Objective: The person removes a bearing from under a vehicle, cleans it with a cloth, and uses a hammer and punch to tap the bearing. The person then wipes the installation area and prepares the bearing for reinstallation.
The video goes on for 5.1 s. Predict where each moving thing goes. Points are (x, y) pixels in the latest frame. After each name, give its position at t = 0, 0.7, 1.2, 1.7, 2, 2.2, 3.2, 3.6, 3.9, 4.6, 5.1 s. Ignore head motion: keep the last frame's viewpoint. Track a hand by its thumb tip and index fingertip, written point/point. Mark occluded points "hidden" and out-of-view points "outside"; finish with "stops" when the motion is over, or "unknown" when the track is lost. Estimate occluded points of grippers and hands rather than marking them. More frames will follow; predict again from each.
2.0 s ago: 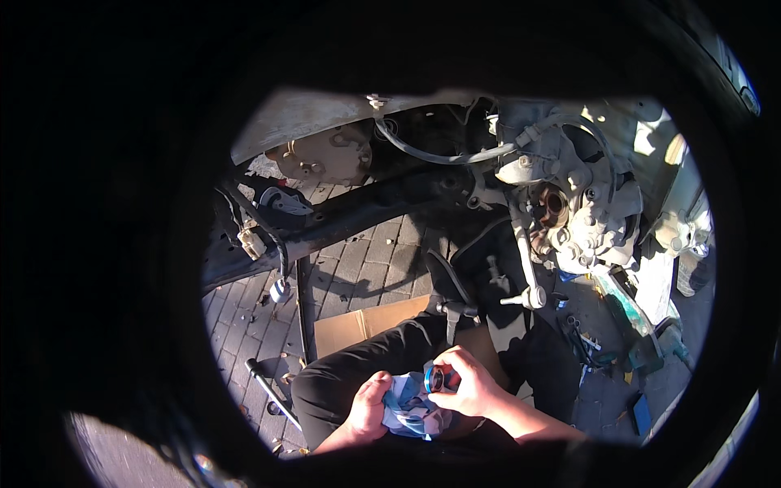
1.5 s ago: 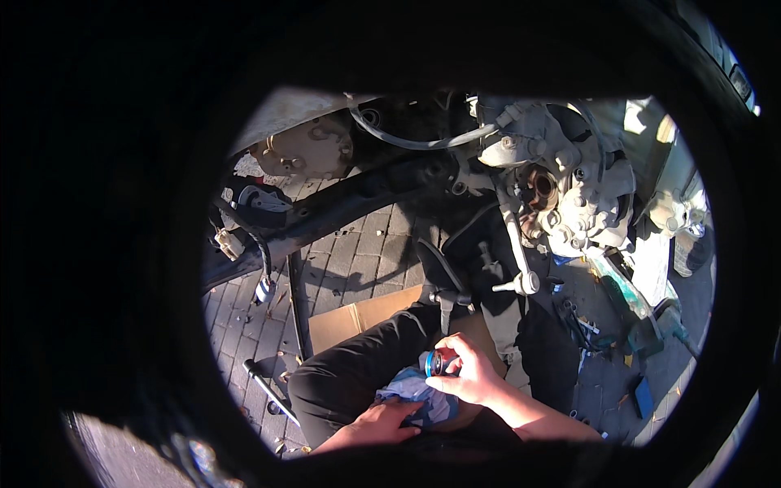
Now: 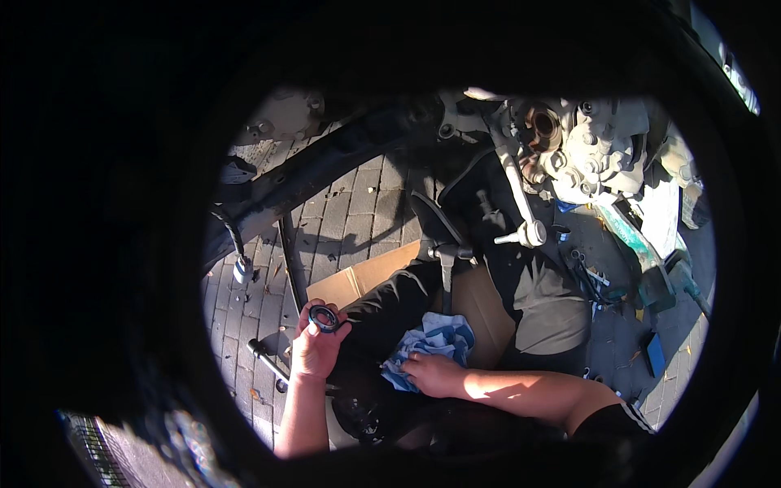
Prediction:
blue and white cloth: (432, 346) (364, 139) (369, 134) (366, 137) (367, 137) (367, 139) (371, 143) (368, 150) (362, 148) stops
left hand: (316, 329)/(322, 303) (299, 340)/(312, 317) stops
right hand: (409, 380)/(403, 367) (369, 104)/(380, 104) (327, 82)/(330, 64) (340, 92)/(340, 84) (336, 90)/(339, 86) (338, 94)/(342, 88) (351, 87)/(354, 77) (347, 93)/(350, 93) (335, 96)/(335, 93) (338, 90)/(343, 89) (328, 87)/(330, 73)

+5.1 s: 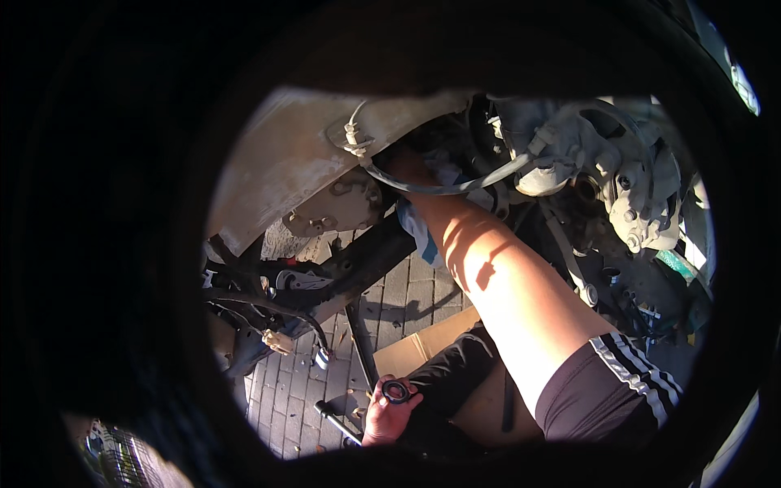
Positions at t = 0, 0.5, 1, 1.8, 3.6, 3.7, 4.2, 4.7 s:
blue and white cloth: (415, 215) (459, 244) (483, 291) (509, 353) (659, 401) stops
black-handled hammer: (509, 398) (509, 398) (509, 398) (509, 398) (546, 391) (605, 397) (674, 400) (656, 416)
left hand: (382, 401)/(393, 380) (381, 401)/(391, 382) (381, 402)/(391, 381) (380, 404)/(389, 382) (372, 404)/(386, 377) (373, 402)/(387, 376) (375, 395)/(377, 372) (382, 393)/(395, 368)
right hand: (375, 163)/(375, 148) (459, 270)/(462, 251) (481, 319)/(481, 293) (528, 362)/(531, 344) (514, 373)/(516, 374) (567, 387)/(573, 387) (658, 400)/(665, 395) (643, 363)/(656, 354)

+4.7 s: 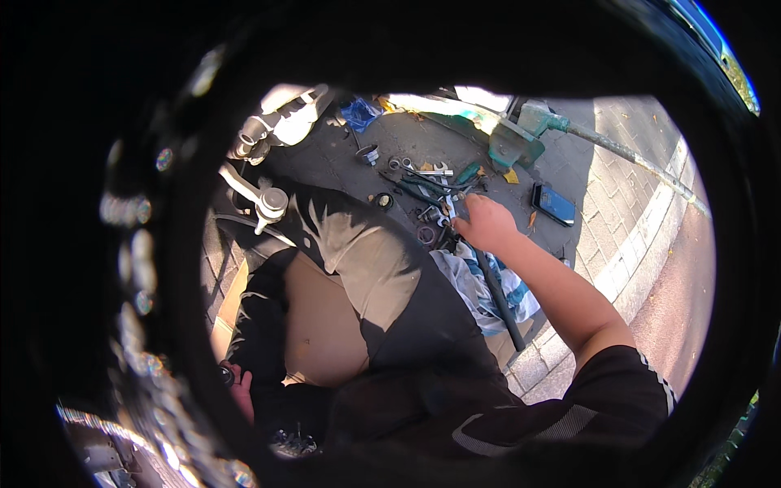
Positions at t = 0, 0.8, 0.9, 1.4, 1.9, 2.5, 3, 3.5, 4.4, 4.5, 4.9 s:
blue-rimmed black ring seal: (226, 375) (255, 322) (262, 310) (284, 325) (286, 328) (284, 330) (327, 318) (324, 318) (334, 317) stops
blue and white cloth: (488, 283) (488, 283) (488, 283) (488, 283) (488, 283) (488, 283) (488, 283) (485, 267) (567, 227) (572, 215) (576, 198)
silver cup-shaped socket: (369, 154) (373, 142) (371, 142) (306, 317) (301, 322) (353, 242) (475, 187) (491, 183) stops
left hand: (213, 393)/(213, 363) (250, 337)/(252, 314) (259, 324)/(260, 299) (302, 341)/(284, 307) (302, 342)/(285, 310) (294, 345)/(277, 314) (335, 328)/(318, 312) (331, 330)/(313, 320) (319, 330)/(304, 315) (317, 332)/(304, 316) (313, 334)/(300, 319)
right hand: (455, 225)/(469, 208) (364, 154)/(381, 126) (364, 164)/(374, 128) (322, 330)/(291, 301) (317, 336)/(288, 310) (368, 262)/(352, 224) (475, 198)/(481, 174) (479, 272)/(482, 259) (619, 169)/(593, 152) (660, 148)/(637, 126) (603, 156)/(603, 156)

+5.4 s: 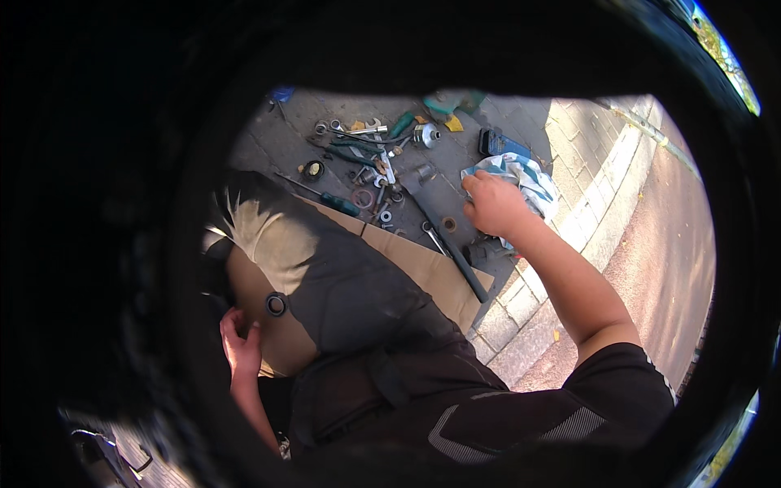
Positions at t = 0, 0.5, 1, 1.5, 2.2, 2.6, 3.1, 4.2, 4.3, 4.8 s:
blue and white cloth: (520, 189) (513, 192) (543, 198) (542, 221) stops
worn dark seal with dangling spring: hidden hidden hidden hidden hidden hidden hidden (232, 468) (232, 468) (247, 429)
brown cardboard sheet: (281, 320) (281, 320) (281, 320) (281, 320) (278, 336) (277, 326) (275, 304) stops
left hand: (255, 326)/(241, 313) (259, 329)/(245, 317) (257, 327)/(244, 313) (257, 331)/(244, 318) (258, 335)/(244, 322) (261, 336)/(246, 324) (263, 333)/(249, 322) (244, 364)/(240, 367) (232, 389)/(227, 392) (250, 419)/(241, 430)
right hand: (475, 208)/(475, 193) (460, 228)/(465, 209) (572, 209)/(571, 204) (468, 241)/(467, 229) (422, 290)/(421, 294) (399, 244)/(393, 236) (405, 220)/(404, 214) (280, 309)/(250, 300) (289, 305)/(256, 294) (296, 313)/(270, 301)

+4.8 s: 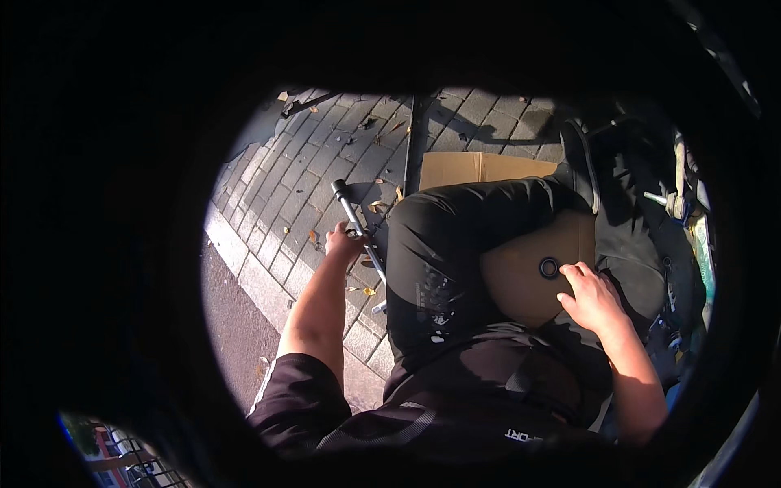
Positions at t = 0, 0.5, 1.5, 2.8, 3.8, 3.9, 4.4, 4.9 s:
worn dark seal with dangling spring: (351, 235) (346, 255) (357, 268) (599, 224) (579, 194) (577, 197) (567, 205) (557, 221)
green-handled pliers: hidden hidden hidden (660, 290) (583, 277) (575, 273) (568, 272) (566, 281)
left hand: (366, 239)/(343, 227) (355, 261)/(339, 248) (365, 274)/(357, 261) (583, 238)/(588, 199) (538, 188)/(573, 190) (540, 196)/(568, 189) (563, 226)/(558, 187) (526, 184)/(554, 194)
right hand: (565, 298)/(568, 270) (562, 295)/(568, 272) (562, 282)/(568, 268) (652, 299)/(655, 297) (575, 324)/(566, 315) (568, 319)/(559, 309) (561, 317)/(558, 318) (555, 322)/(561, 319)

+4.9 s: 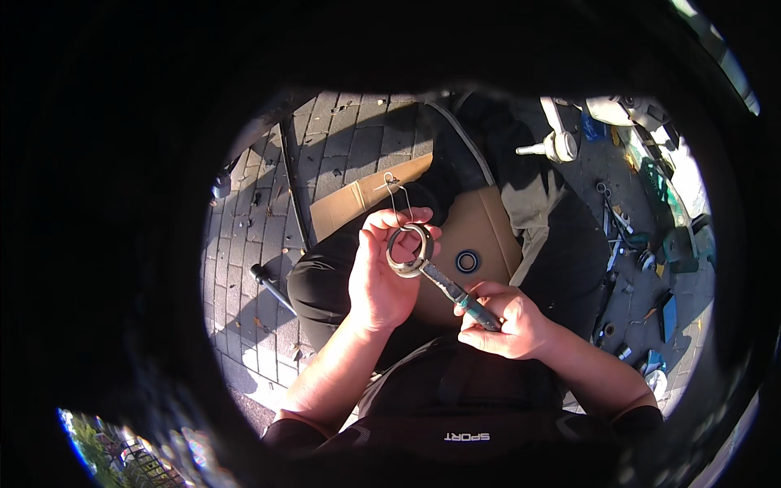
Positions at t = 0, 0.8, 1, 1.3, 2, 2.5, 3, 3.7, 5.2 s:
blue-rimmed black ring seal: (466, 261) (466, 261) (466, 261) (466, 261) (466, 261) (465, 262) (462, 237) (404, 271) (389, 200)
worn dark seal with dangling spring: (409, 248) (507, 166) (508, 169) (501, 169) (499, 168) (502, 168) (503, 168) (493, 169) (528, 157)
green-handled pliers: (458, 294) (521, 218) (521, 216) (513, 219) (512, 220) (513, 219) (514, 220) (507, 219) (541, 175)
left hand: (355, 232)/(398, 218) (428, 282)/(429, 261) (402, 242)/(393, 214) (386, 232)/(359, 221) (446, 282)/(449, 239) (461, 281)/(461, 245) (466, 254)/(453, 222) (376, 277)/(420, 229) (414, 229)/(348, 174)
right hand: (464, 339)/(470, 333) (508, 255)/(510, 257) (508, 255)/(511, 256) (503, 259)/(507, 256) (501, 259)/(503, 257) (502, 258)/(499, 251) (503, 256)/(501, 250) (500, 258)/(500, 259) (551, 194)/(553, 187)

